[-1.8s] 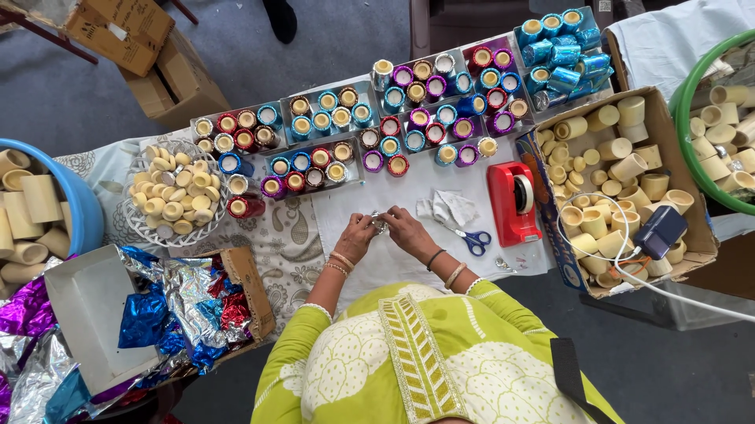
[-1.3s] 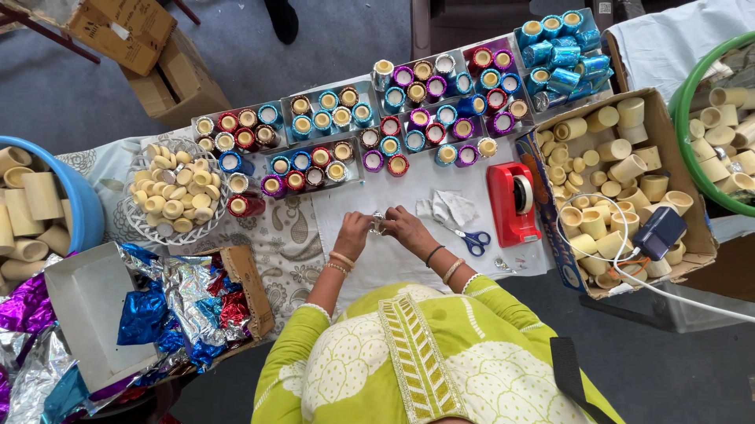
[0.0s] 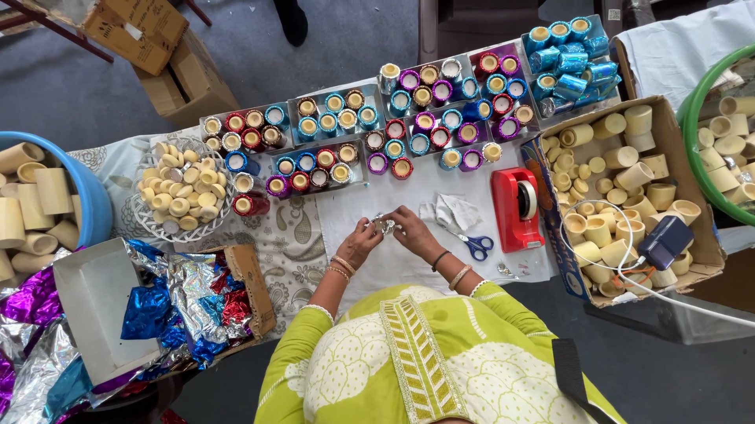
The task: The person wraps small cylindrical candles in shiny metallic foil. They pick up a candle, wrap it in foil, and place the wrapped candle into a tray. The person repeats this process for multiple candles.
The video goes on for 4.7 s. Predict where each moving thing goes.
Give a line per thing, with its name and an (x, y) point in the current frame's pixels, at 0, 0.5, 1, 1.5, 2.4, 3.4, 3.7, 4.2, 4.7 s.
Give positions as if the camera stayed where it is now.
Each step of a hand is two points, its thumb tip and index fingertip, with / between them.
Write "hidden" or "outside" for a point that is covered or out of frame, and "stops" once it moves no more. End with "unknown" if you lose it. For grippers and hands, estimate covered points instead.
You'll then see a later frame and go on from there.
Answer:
small candle in red and silver foil: (383, 224) (379, 221) (379, 222) (382, 220) (379, 214) (383, 210) (382, 212) (401, 214) (394, 215)
left hand: (369, 238)/(379, 234) (369, 236)/(380, 229) (374, 238)/(378, 222) (369, 231)/(381, 224) (373, 230)/(380, 224) (381, 224)/(382, 213) (385, 224)/(383, 200) (396, 230)/(386, 210) (388, 224)/(388, 204)
right hand: (395, 233)/(382, 220) (390, 228)/(384, 222) (387, 232)/(383, 225) (389, 229)/(385, 222) (456, 232)/(455, 224) (516, 230)/(518, 223) (458, 227)/(458, 222) (398, 222)/(400, 204) (405, 223)/(400, 199)

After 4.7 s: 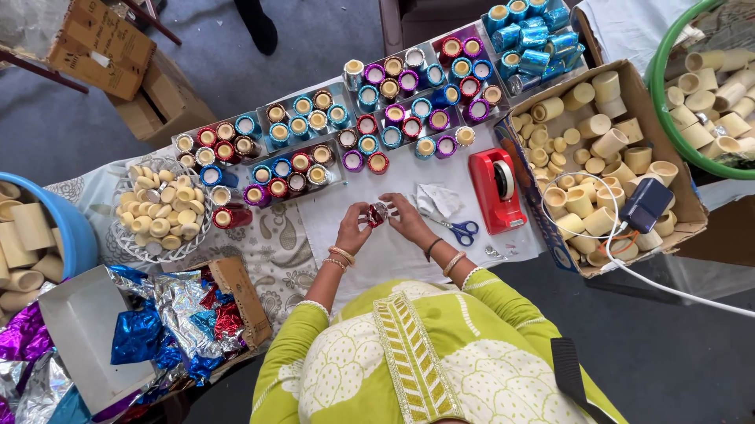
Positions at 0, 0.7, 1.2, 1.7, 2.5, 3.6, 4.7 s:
small candle in red and silver foil: (376, 214) (374, 216) (375, 218) (382, 219) (383, 220) (387, 217) (391, 220)
left hand: (371, 225)/(369, 205) (363, 225)/(363, 207) (368, 222)/(370, 210) (376, 223)/(375, 215) (375, 219)/(377, 199) (381, 219)/(386, 210) (390, 222)/(391, 215)
right hand: (388, 221)/(380, 198) (376, 205)/(373, 201) (380, 236)/(381, 218) (385, 232)/(384, 210) (396, 230)/(391, 219) stops

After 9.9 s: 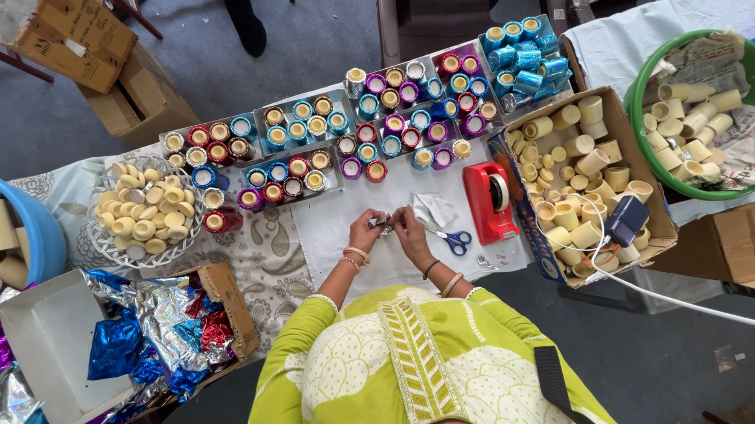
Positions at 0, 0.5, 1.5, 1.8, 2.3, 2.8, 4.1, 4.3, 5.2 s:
right hand: (394, 220)/(396, 215) (389, 226)/(392, 214) (398, 219)/(387, 215) (392, 221)/(381, 215) (388, 219)/(381, 215) (384, 218)/(382, 212) (397, 230)/(382, 213) (396, 229)/(383, 213) (393, 223)/(390, 207)

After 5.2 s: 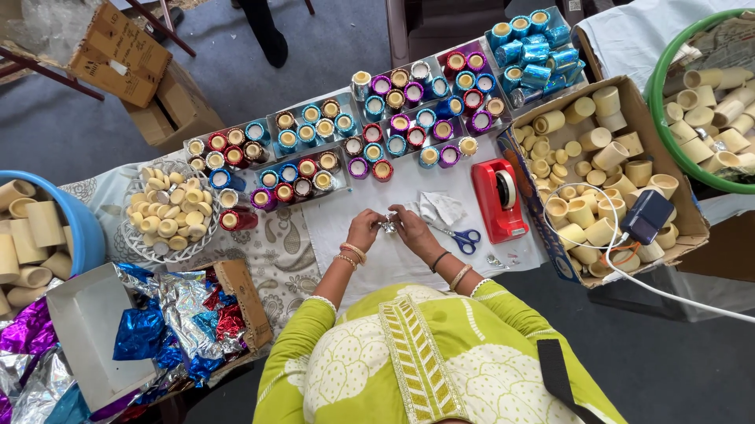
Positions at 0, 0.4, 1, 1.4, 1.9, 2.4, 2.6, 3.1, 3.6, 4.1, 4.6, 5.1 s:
strip of clear tape: hidden hidden hidden hidden hidden hidden hidden hidden hidden (515, 212) (520, 224) (522, 234)
left hand: (377, 225)/(384, 219) (384, 223)/(384, 221) (384, 233)/(386, 225) (386, 227)/(386, 222) (383, 229)/(387, 225) (380, 234)/(388, 225) stops
right hand: (394, 223)/(390, 208) (394, 223)/(389, 208) (393, 222)/(387, 212) (393, 226)/(386, 212) (403, 235)/(394, 218) (392, 226)/(391, 217) (391, 223)/(394, 214) (477, 212)/(480, 208) (514, 219)/(520, 220) (516, 221)/(521, 221) (524, 230)/(533, 228) (523, 232)/(528, 234)

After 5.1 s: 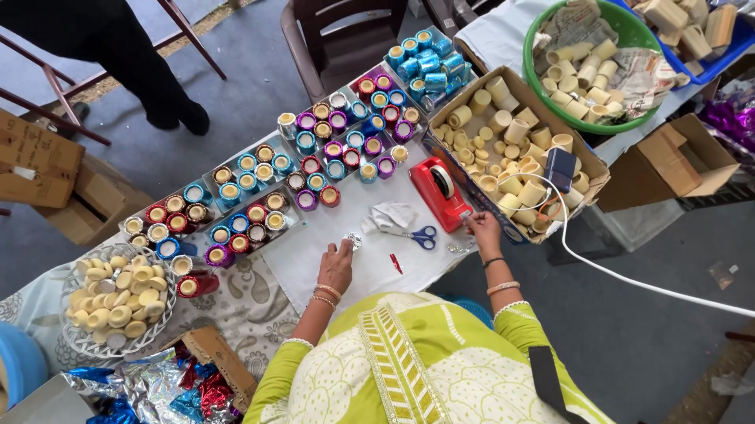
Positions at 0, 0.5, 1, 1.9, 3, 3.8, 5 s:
strip of clear tape: (466, 218) (466, 217) (456, 246) (350, 237) hidden hidden hidden
right hand: (466, 215)/(471, 216) (466, 217)/(465, 219) (453, 243)/(453, 243) (351, 236)/(353, 235) (356, 237)/(358, 232) (358, 238)/(362, 231) (356, 240)/(355, 239)

